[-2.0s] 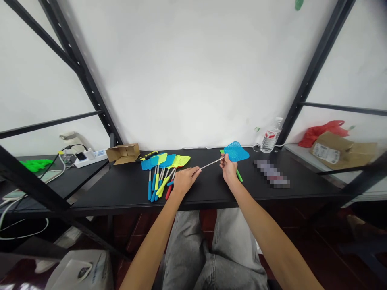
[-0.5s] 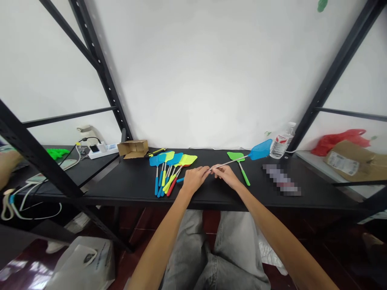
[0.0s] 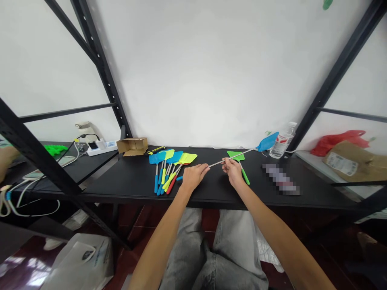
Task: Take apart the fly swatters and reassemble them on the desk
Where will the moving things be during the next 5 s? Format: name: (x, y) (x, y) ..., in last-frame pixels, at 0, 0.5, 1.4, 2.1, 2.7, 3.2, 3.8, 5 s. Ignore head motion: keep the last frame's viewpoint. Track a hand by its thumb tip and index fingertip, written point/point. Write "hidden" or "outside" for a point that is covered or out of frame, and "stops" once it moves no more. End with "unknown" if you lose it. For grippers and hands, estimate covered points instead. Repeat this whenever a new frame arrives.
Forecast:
blue fly swatter: (235, 156) (233, 151) (232, 154) (247, 157) (243, 156) (223, 152) (225, 157) (214, 156)
left hand: (209, 169)/(208, 167) (204, 167)/(203, 165) (201, 164)/(202, 163) (200, 166)/(199, 163) (205, 169)/(205, 162) (204, 167)/(203, 161) (206, 169)/(205, 166) (205, 168)/(204, 169)
right hand: (224, 159)/(222, 160) (230, 152)/(227, 154) (224, 153)/(221, 156) (264, 148)/(260, 153) (248, 149)/(245, 154) (212, 157)/(208, 160) (243, 143)/(238, 147) (215, 153)/(211, 155)

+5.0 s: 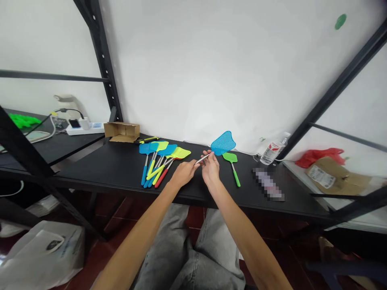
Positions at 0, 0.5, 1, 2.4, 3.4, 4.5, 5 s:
blue fly swatter: (212, 154) (221, 145) (229, 161) (234, 164) stops
yellow-green fly swatter: (172, 160) (172, 160) (172, 160) (193, 156) (245, 151) (209, 160) (208, 160)
left hand: (198, 165)/(197, 166) (200, 167)/(200, 164) (198, 168)/(199, 168) (190, 160)/(194, 153) (192, 159)/(192, 156) (199, 165)/(200, 163) (198, 164)/(198, 162)
right hand: (211, 151)/(207, 152) (216, 151)/(214, 154) (230, 166)/(231, 166) (197, 160)/(193, 161) (230, 150)/(229, 153) (212, 157)/(211, 158) (213, 158)/(211, 157)

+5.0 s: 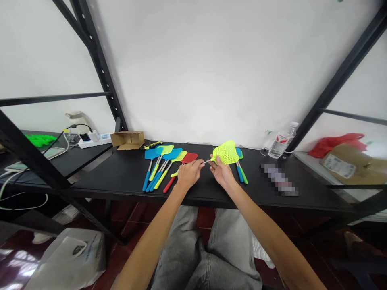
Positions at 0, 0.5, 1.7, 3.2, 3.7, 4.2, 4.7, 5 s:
yellow-green fly swatter: (212, 160) (212, 159) (213, 159) (211, 156) (213, 156) (215, 155) (215, 157) (219, 155)
left hand: (203, 164)/(203, 162) (203, 164)/(203, 162) (206, 165)/(206, 161) (204, 163)/(204, 163) (205, 161)/(206, 170) (197, 165)/(196, 166) (207, 163)/(204, 162) (207, 163)/(205, 162)
right hand: (216, 157)/(215, 156) (216, 156)/(216, 156) (210, 159)/(211, 158) (212, 154)/(213, 153) (216, 153)/(218, 152) (219, 151)/(218, 150) (210, 156)/(207, 159) (219, 152)/(214, 157)

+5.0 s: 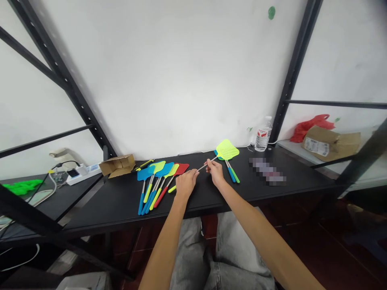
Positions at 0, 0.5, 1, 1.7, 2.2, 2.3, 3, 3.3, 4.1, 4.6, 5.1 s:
yellow-green fly swatter: (209, 162) (206, 163) (207, 163) (207, 161) (210, 160) (211, 160) (214, 160) (216, 159) (215, 158) (219, 157) (220, 157)
right hand: (207, 159)/(204, 164) (205, 161)/(202, 165) (200, 165)/(199, 170) (203, 162)/(200, 166) (206, 160)/(204, 164) (207, 160)/(206, 163) (199, 169)/(198, 172) (202, 165)/(201, 170) (205, 163)/(203, 166) (202, 165)/(202, 170) (205, 162)/(204, 168)

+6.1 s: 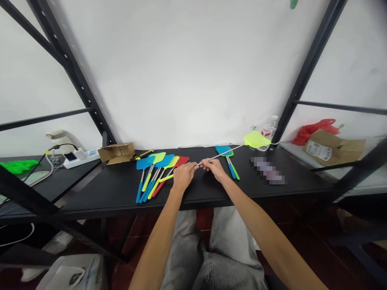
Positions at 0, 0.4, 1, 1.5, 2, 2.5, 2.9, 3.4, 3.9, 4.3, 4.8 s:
yellow-green fly swatter: (218, 155) (219, 154) (222, 156) (222, 155) (221, 153) (221, 154) (221, 152) (217, 154) (217, 157) (218, 161) (207, 162)
left hand: (198, 166)/(197, 165) (193, 164)/(192, 164) (186, 165)/(185, 163) (192, 168)/(191, 165) (195, 168)/(195, 166) (196, 168)/(196, 167) (198, 167)/(198, 167) (197, 167)/(196, 167) (199, 168)/(198, 167) (196, 170)/(193, 167) (198, 168)/(199, 173)
right hand: (203, 160)/(201, 165) (209, 154)/(206, 159) (228, 149)/(221, 155) (223, 150)/(218, 156) (212, 154)/(208, 159) (203, 161)/(198, 165) (211, 155)/(205, 156) (211, 157)/(207, 160) (210, 156)/(205, 157) (232, 151)/(221, 151) (211, 155)/(203, 154)

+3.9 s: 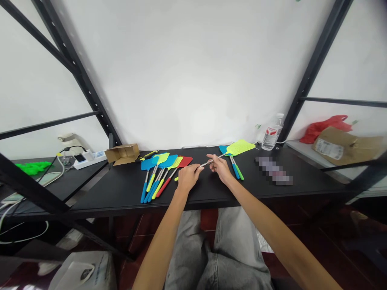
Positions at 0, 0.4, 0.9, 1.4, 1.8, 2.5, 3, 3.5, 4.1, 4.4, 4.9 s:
yellow-green fly swatter: (220, 157) (221, 161) (209, 162) (209, 159) (222, 156) (228, 159) stops
red fly swatter: (176, 170) (176, 170) (176, 170) (176, 170) (176, 170) (176, 170) (178, 171) (202, 162) (205, 162) (210, 159) (212, 158)
left hand: (202, 168)/(202, 166) (199, 170)/(197, 167) (202, 168)/(202, 173) (203, 165)/(205, 169) (197, 166)/(198, 164) (193, 169)/(196, 167) (180, 169)/(181, 169) (198, 169)/(197, 165) (197, 168)/(197, 167) (192, 166)/(193, 166) (192, 168)/(193, 166)
right hand: (214, 156)/(208, 157) (236, 150)/(224, 150) (214, 154)/(206, 154) (206, 160)/(197, 161) (219, 153)/(217, 158) (229, 160)/(231, 156) (210, 162)/(208, 161) (203, 159)/(200, 161) (205, 159)/(206, 160) (217, 152)/(216, 155) (217, 152)/(214, 155)

